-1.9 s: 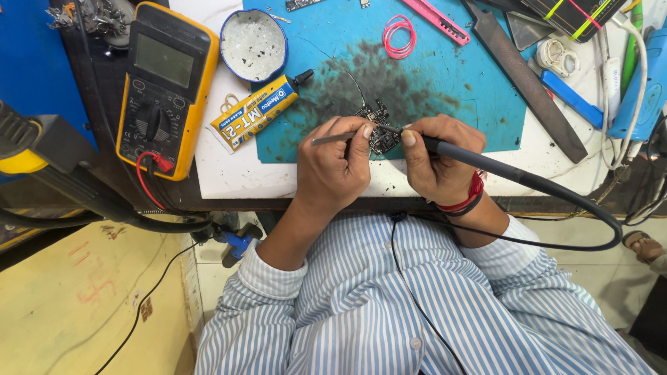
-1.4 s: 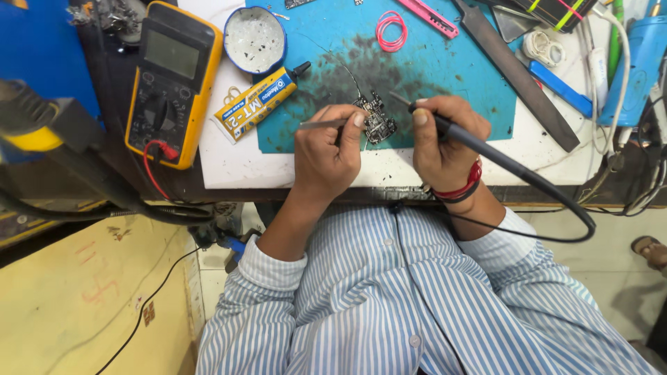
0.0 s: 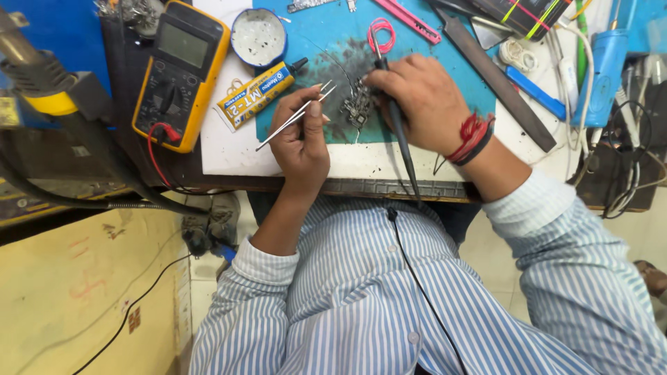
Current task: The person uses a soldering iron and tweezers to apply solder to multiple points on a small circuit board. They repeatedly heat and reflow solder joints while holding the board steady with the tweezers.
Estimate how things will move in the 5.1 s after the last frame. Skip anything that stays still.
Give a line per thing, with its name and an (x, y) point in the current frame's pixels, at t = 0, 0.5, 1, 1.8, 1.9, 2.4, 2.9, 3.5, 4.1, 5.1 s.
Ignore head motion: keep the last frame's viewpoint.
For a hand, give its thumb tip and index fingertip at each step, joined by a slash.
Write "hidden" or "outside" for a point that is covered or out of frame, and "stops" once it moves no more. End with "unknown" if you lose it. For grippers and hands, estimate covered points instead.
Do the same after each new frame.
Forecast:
black soldering iron: (397, 123) (429, 96) (408, 118) (454, 95) (449, 110) (437, 119) (433, 120) stops
metal tweezers: (296, 116) (316, 127) (330, 136) (321, 132) stops
left hand: (317, 104)/(317, 91) (341, 111)/(338, 102) (353, 123)/(350, 119) (348, 117)/(347, 113) stops
right hand: (377, 101)/(370, 77) (396, 80)/(395, 60) (380, 109)/(378, 81) (413, 89)/(414, 90) (402, 103)/(405, 104) (395, 110)/(400, 109) stops

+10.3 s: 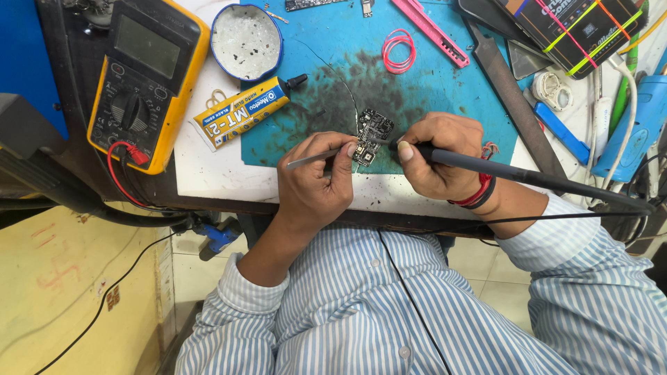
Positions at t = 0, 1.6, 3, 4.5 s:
black soldering iron: (449, 157) (449, 157) (398, 164) (449, 174)
metal tweezers: (319, 156) (320, 155) (315, 142) (319, 150)
right hand: (401, 139)/(412, 141) (400, 140)/(413, 142) (388, 157)/(367, 124) (414, 153)/(418, 152)

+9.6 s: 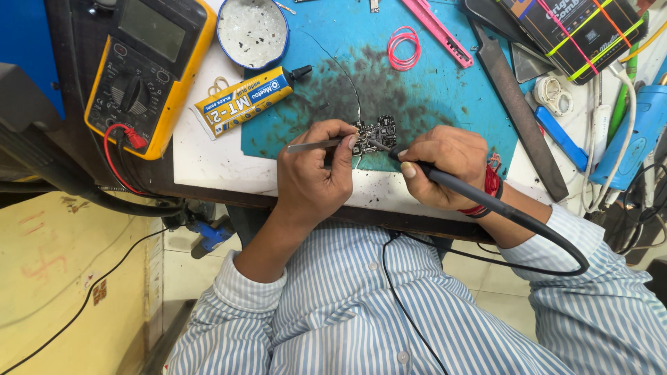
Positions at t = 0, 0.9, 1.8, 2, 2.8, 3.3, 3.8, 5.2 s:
black soldering iron: (443, 178) (444, 180) (444, 169) (407, 161) (449, 182) (443, 185) stops
right hand: (405, 159)/(410, 155) (406, 161)/(411, 158) (404, 145)/(409, 127) (385, 157)/(382, 131) (409, 158)/(419, 154) (405, 163)/(413, 161) stops

